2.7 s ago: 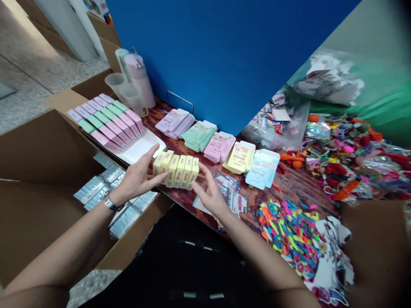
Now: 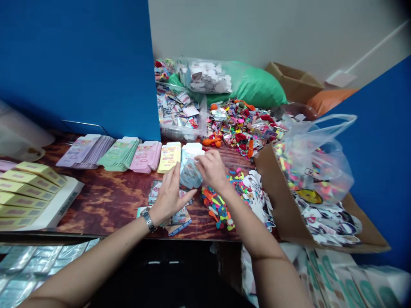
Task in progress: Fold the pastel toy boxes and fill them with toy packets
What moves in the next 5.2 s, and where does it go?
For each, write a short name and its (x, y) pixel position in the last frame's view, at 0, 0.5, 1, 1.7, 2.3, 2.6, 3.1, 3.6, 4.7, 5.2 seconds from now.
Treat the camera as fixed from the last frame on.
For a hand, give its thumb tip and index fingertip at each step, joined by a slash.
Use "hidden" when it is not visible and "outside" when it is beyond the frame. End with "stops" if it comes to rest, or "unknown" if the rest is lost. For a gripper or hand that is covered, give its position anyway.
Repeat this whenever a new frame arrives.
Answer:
light blue toy box: (190, 170) (185, 183) (182, 194) (172, 193) (169, 187) (153, 188) (154, 189) (169, 197) (180, 202) (180, 203)
dark printed toy packet: hidden hidden hidden hidden hidden (176, 202) (186, 188) hidden (183, 202) (183, 202)
left hand: (194, 190)/(181, 163) (186, 194)/(179, 173) (181, 204)/(182, 186) (176, 204)/(169, 175) (175, 207)/(150, 171) (166, 203)/(155, 173) (158, 198)/(150, 183) (169, 206)/(167, 187) (180, 211)/(180, 187) (180, 213)/(179, 189)
right hand: (195, 163)/(193, 160) (193, 189)/(193, 178) (192, 186)/(187, 182) (178, 201)/(175, 181) (185, 184)/(185, 173) (180, 204)/(179, 187) (197, 189)/(197, 187) (180, 198)/(173, 194) (235, 187)/(231, 183) (235, 187)/(231, 187)

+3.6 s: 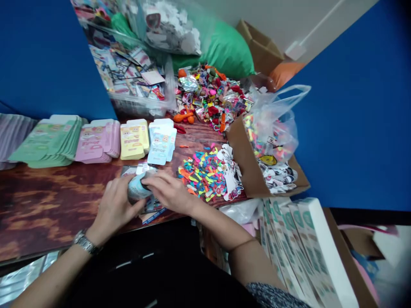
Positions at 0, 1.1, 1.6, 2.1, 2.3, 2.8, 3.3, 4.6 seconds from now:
light blue toy box: (139, 186) (154, 188) (155, 189) (160, 186) (164, 182) (167, 181) (171, 181) (163, 179)
dark printed toy packet: hidden (159, 187) (158, 188) (164, 184) (168, 180) hidden hidden (165, 177)
small printed sticker: hidden hidden hidden hidden (200, 167) (196, 169) (179, 175) hidden
left hand: (142, 194)/(136, 174) (156, 197)/(151, 173) (157, 199)/(151, 175) (159, 196)/(155, 173) (162, 192)/(159, 170) (163, 190)/(160, 169) (169, 191)/(167, 169) (165, 188)/(159, 163)
right hand: (154, 185)/(145, 182) (211, 161)/(207, 159) (211, 162)/(207, 163) (195, 170)/(195, 170) (196, 168)/(196, 169) (190, 169)/(191, 172) (184, 179)/(180, 172) (181, 123)/(180, 116)

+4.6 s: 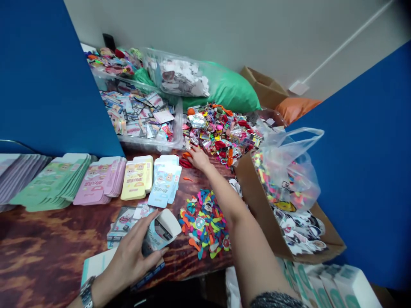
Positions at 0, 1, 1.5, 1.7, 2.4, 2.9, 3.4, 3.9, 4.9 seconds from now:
light blue toy box: (161, 232) (153, 226) (143, 222) (135, 230) (144, 233) (143, 229) (141, 238) (139, 236) (136, 247)
dark printed toy packet: (163, 230) (156, 221) hidden hidden hidden hidden hidden hidden hidden
orange and red toy: (187, 157) (187, 161) (139, 229) (133, 233) (142, 239) (140, 242) (137, 245) (133, 247) hidden
left hand: (161, 244)/(158, 212) (158, 235)/(148, 206) (146, 235)/(138, 207) (142, 237)/(130, 213) (145, 243)/(137, 216) (148, 246)/(137, 215) (144, 247)/(133, 222) (141, 248)/(127, 220) (140, 258)/(135, 230)
right hand: (187, 157)/(187, 149) (193, 161)/(189, 160) (154, 227)/(143, 223) (152, 230)/(144, 224) (141, 267)/(145, 248) (140, 259)/(142, 241) (154, 238)/(149, 235) (158, 236)/(153, 232) (145, 245)/(140, 226)

